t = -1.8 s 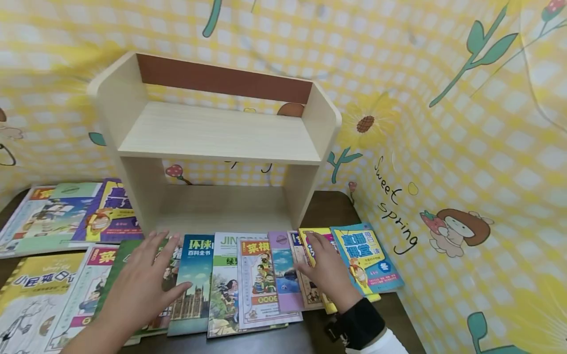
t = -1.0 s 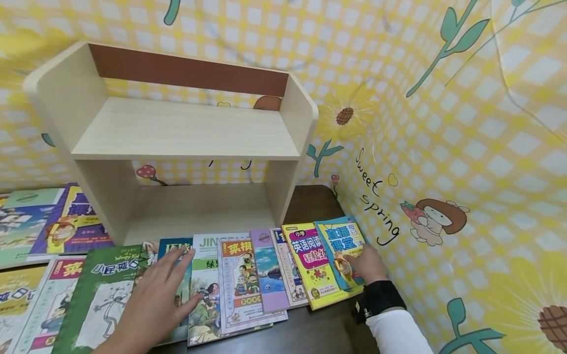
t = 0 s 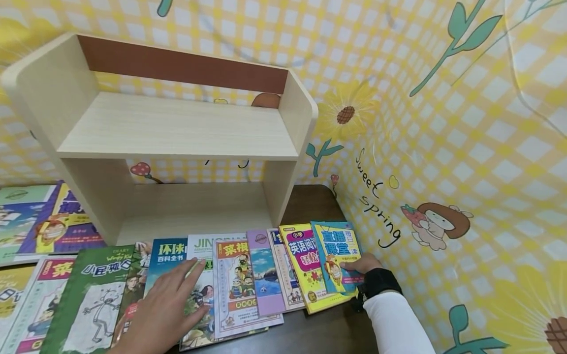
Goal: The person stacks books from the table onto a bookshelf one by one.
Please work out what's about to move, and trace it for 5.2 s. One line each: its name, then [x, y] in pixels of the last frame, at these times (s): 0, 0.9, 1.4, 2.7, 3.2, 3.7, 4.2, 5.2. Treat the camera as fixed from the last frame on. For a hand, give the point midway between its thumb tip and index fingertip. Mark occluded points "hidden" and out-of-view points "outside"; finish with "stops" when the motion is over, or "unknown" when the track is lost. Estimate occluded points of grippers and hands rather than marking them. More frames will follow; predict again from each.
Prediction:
blue book with yellow title panel: [339, 257] [339, 257] [315, 264] [216, 298] [203, 280] [184, 224] [173, 190] [181, 149]
left hand: [201, 282] [198, 284] [193, 285] [171, 284] [158, 272] [134, 238] [127, 200] [147, 165]
right hand: [341, 265] [349, 260] [329, 260] [242, 264] [249, 229] [259, 200] [240, 194] [238, 162]

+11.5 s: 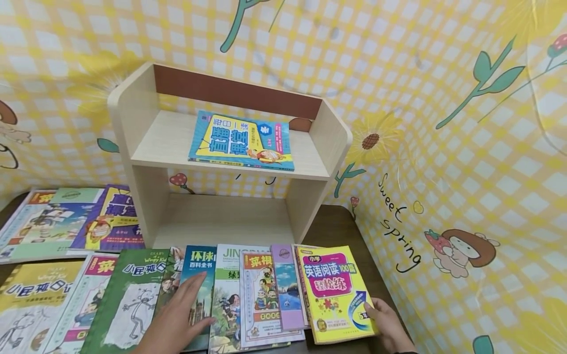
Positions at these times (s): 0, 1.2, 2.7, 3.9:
yellow book with magenta title panel: [336, 292] [256, 310] [232, 249] [236, 233]
left hand: [206, 294] [205, 300] [192, 255] [205, 249]
right hand: [353, 300] [285, 285] [260, 257] [255, 248]

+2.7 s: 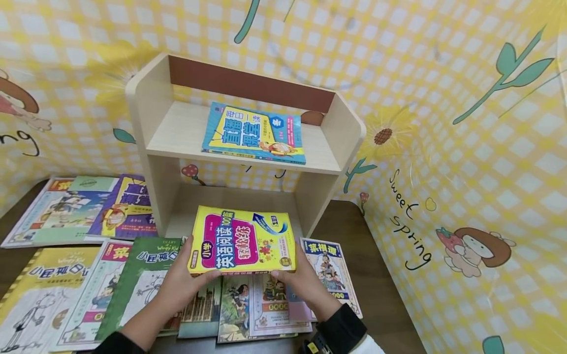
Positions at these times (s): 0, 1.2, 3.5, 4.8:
yellow book with magenta title panel: [243, 241] [246, 225] [235, 209] [234, 209]
left hand: [203, 246] [215, 240] [209, 217] [200, 269]
right hand: [270, 249] [264, 240] [255, 225] [329, 283]

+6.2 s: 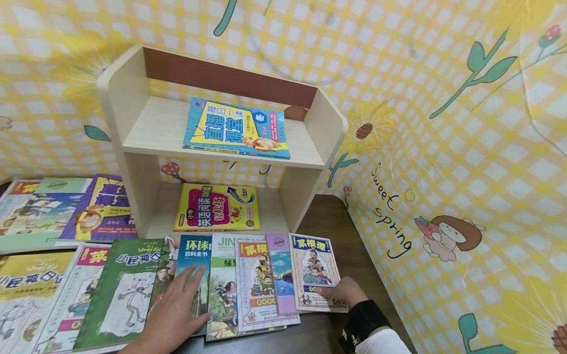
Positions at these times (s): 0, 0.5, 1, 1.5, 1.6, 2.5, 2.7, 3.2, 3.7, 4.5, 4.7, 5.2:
cream book with navy title banner: [315, 272] [316, 272] [312, 276] [260, 290] [249, 293] [238, 287] [236, 278] [230, 252] [218, 227] [231, 162] [231, 161] [233, 147]
left hand: [201, 290] [198, 288] [197, 284] [201, 282] [201, 283] [192, 281] [189, 276] [180, 262] [164, 246] [187, 173] [188, 165] [189, 148]

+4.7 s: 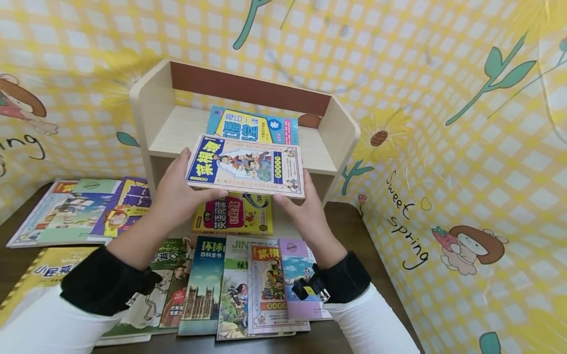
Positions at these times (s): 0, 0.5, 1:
cream book with navy title banner: [245, 165] [247, 152] [250, 141]
left hand: [205, 168] [206, 152] [209, 140]
right hand: [277, 177] [283, 168] [278, 158]

